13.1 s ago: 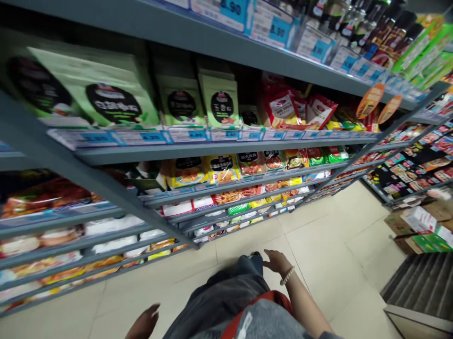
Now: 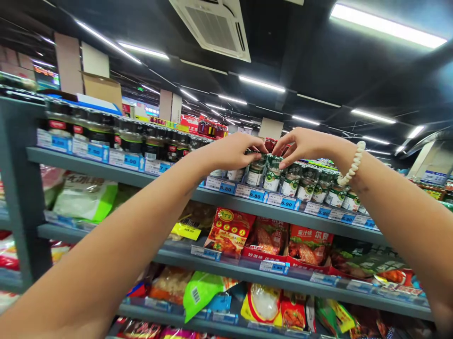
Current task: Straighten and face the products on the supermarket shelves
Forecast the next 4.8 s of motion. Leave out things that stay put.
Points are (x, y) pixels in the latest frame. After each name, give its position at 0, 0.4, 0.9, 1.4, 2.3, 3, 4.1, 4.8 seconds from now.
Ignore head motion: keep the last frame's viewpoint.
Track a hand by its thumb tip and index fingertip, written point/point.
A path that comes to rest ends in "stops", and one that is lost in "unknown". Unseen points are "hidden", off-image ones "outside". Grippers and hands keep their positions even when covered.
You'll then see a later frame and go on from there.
green-lidded herb jar: (219, 172) (219, 172) (219, 172) (219, 172) (219, 172) (217, 166) (217, 162) (217, 161)
left hand: (263, 157)/(267, 156) (266, 153)/(260, 154) stops

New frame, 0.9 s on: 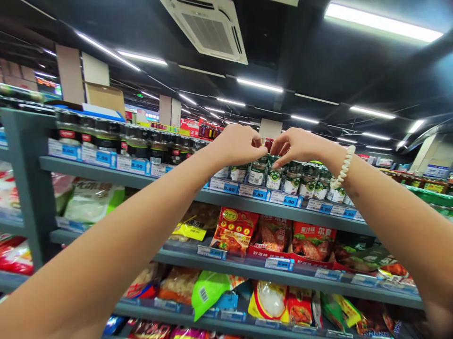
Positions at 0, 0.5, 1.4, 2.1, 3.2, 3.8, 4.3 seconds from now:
green-lidded herb jar: (222, 172) (222, 172) (222, 172) (220, 167) (220, 164) (220, 163) (218, 160)

